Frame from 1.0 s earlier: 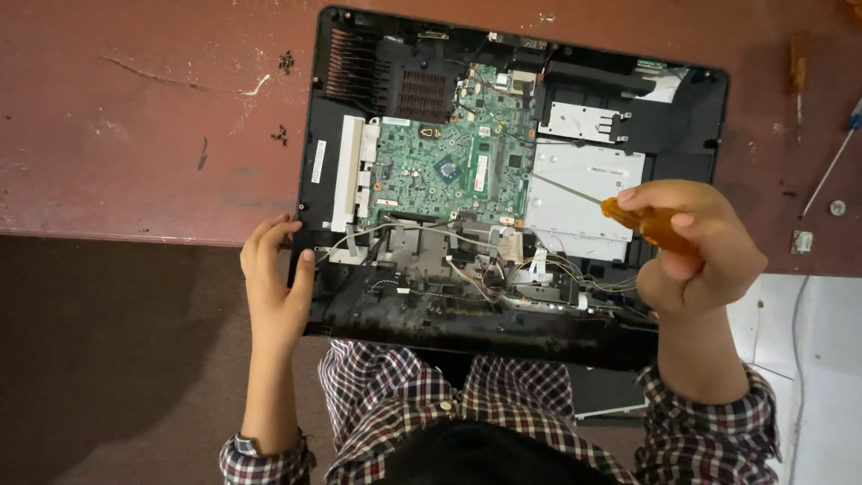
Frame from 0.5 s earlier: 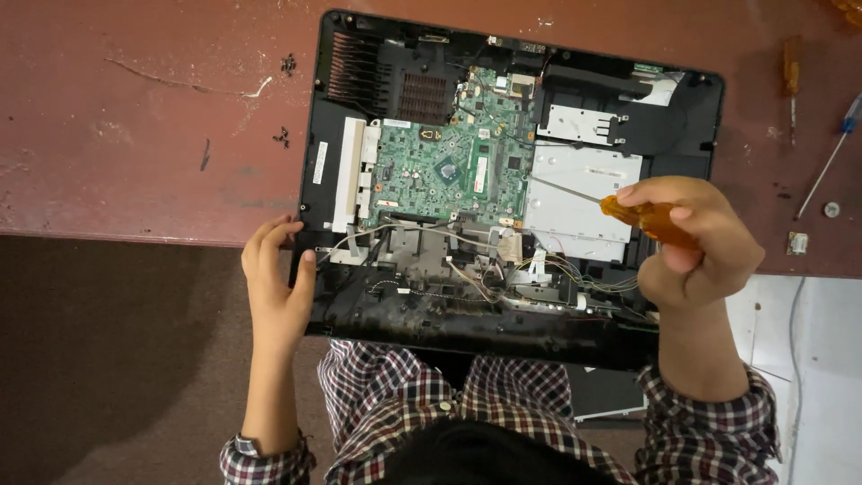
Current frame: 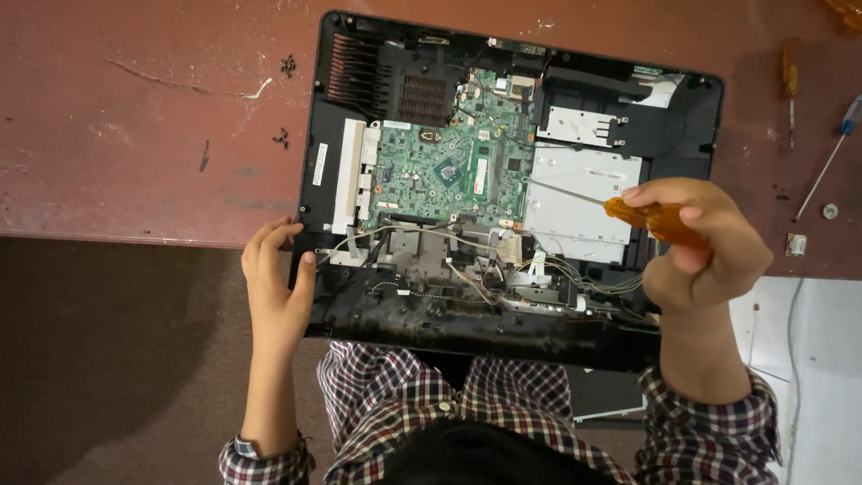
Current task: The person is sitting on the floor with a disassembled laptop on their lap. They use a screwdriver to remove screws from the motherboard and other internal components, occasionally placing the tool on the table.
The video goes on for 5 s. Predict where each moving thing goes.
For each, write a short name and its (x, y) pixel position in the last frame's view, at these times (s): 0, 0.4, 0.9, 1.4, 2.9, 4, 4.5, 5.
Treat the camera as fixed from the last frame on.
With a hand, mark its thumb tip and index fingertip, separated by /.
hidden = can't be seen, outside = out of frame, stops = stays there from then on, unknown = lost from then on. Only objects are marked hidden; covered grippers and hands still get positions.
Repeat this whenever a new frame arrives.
large orange-handled screwdriver: (621, 210) (624, 149) (596, 158) (636, 126) (633, 149) (629, 146) (592, 154) (623, 161)
left hand: (309, 253)/(301, 229) (309, 252)/(300, 228) (309, 253)/(301, 230) (308, 253)/(301, 228) (309, 254)/(301, 229) (308, 254)/(299, 227) (307, 251)/(294, 227) (535, 185)/(556, 163)
right hand: (695, 260)/(683, 210) (665, 174)/(665, 99) (662, 164)/(603, 166) (734, 113)/(702, 72) (693, 148)/(696, 77) (682, 143)/(698, 74) (587, 159)/(625, 94) (650, 167)/(638, 120)

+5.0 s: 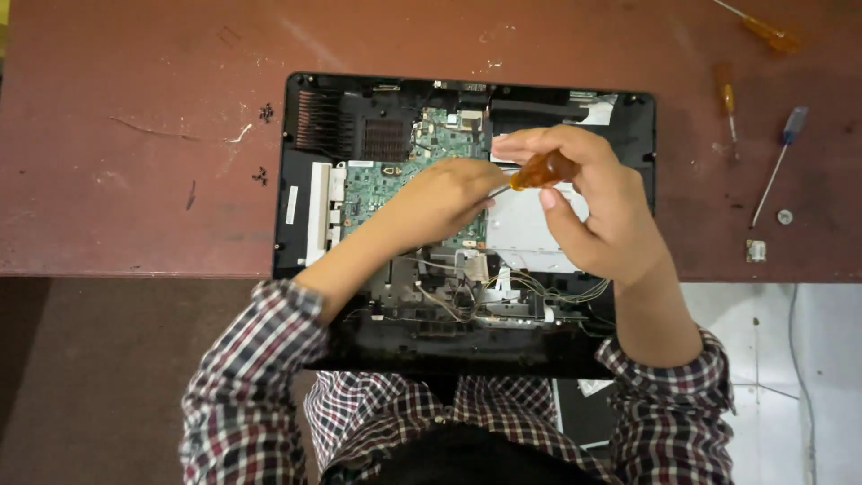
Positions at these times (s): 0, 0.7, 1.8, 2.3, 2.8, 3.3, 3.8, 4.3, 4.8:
large orange-handled screwdriver: (525, 178) (508, 151) (626, 107) outside outside (858, 181) outside outside outside
left hand: (486, 206)/(502, 184) (492, 200)/(484, 187) (473, 192)/(474, 177) (471, 185)/(478, 174) (469, 181)/(476, 171) (468, 176)/(472, 169) stops
right hand: (549, 181)/(530, 143) (488, 181)/(497, 183) (546, 144)/(536, 149) (747, 121)/(739, 121) (844, 164)/(825, 171) (778, 166)/(762, 172) (790, 146)/(760, 165) (803, 146)/(770, 168) (774, 158)/(762, 167)

